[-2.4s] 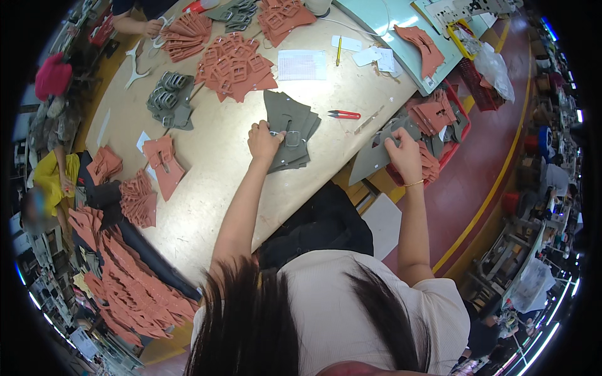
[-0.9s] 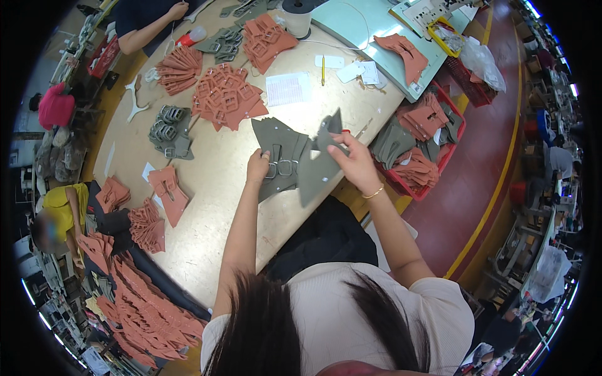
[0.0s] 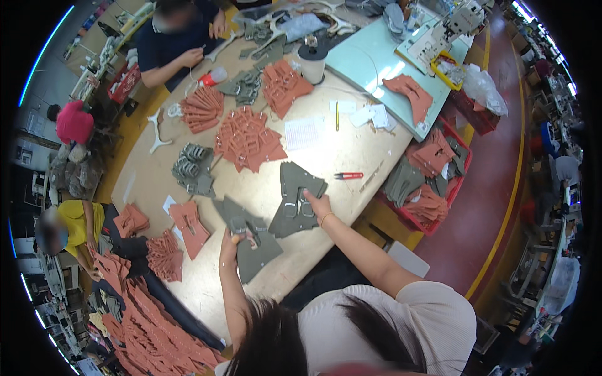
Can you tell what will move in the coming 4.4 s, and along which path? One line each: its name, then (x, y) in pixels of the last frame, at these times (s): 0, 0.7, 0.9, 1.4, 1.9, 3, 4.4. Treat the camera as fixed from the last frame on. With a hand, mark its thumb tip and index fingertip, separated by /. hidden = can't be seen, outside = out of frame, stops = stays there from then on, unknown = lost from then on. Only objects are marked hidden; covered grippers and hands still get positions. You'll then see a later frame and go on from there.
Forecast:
stack of grey-green buckled shoe uppers: (247, 240) (228, 244) (258, 246) (320, 238) (397, 182) (444, 154) hidden
grey-green shoe upper: (297, 199) (261, 220) (266, 231) (319, 230) (398, 177) (444, 154) hidden
left hand: (245, 236)/(242, 222) (219, 234)/(233, 231) (232, 236)/(262, 221) (290, 222)/(314, 216) (396, 174)/(381, 173) (398, 189)/(387, 177) (244, 235)/(226, 234)
right hand: (304, 191)/(310, 192) (273, 226)/(274, 201) (280, 232)/(278, 205) (341, 209)/(326, 212) (416, 169)/(403, 167) (450, 158)/(451, 146) (401, 158)/(403, 148)

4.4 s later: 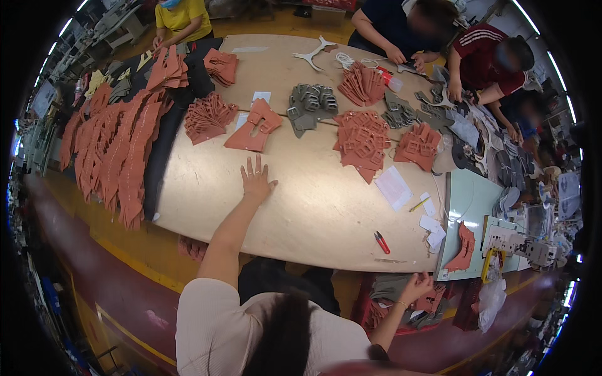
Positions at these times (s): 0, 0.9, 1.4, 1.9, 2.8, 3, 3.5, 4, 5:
small stack of salmon buckled shoe uppers: (255, 127) (279, 191) (255, 198) (244, 216) (253, 197) (252, 176) (263, 102) (261, 109) (259, 57)
thick stack of salmon shoe uppers: (221, 66) (221, 66) (221, 66) (221, 66) (221, 66) (221, 66) (221, 66) (219, 72) (254, 97)
left hand: (277, 183)/(267, 165) (270, 205)/(264, 195) (231, 196)/(233, 193) (226, 188)/(244, 199) (235, 187)/(250, 183) (236, 167)/(251, 166) (239, 88)/(234, 83) (222, 69)/(216, 67) (246, 78)/(250, 81)
right hand: (416, 274)/(425, 270) (302, 213)/(304, 208) (293, 180)/(299, 169) (275, 167)/(273, 161) (285, 202)/(270, 200) (287, 190)/(270, 188) (276, 119)/(277, 113) (277, 120)/(278, 116) (276, 60)/(275, 54)

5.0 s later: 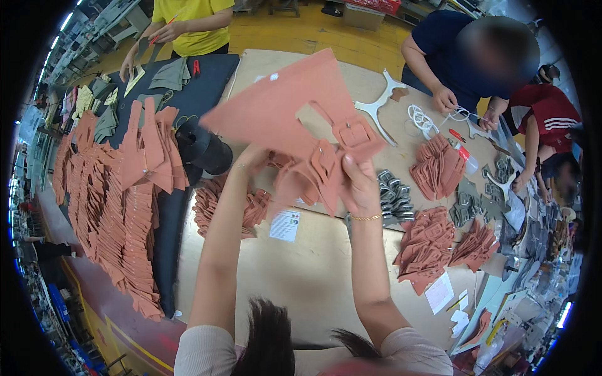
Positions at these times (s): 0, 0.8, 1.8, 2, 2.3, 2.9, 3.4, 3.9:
small stack of salmon buckled shoe uppers: (306, 118) (283, 93) (291, 142) (294, 148) (323, 127) (292, 141) (297, 148) (297, 149)
thick stack of salmon shoe uppers: (293, 174) (296, 169) (293, 156) (295, 159) (292, 159) (295, 155) stops
left hand: (281, 141)/(286, 143) (275, 140)/(281, 142) (259, 135)/(273, 136) (264, 137)/(275, 137) (265, 140)/(278, 137) (266, 133)/(276, 133) (270, 121)/(280, 109) (262, 158)/(264, 152)
right hand: (348, 158)/(344, 136) (312, 103)/(303, 83) (287, 168)/(297, 140) (298, 164)/(320, 139) (318, 157)/(339, 128) (287, 165)/(295, 145) (283, 173)/(284, 156) (281, 164)/(287, 147)

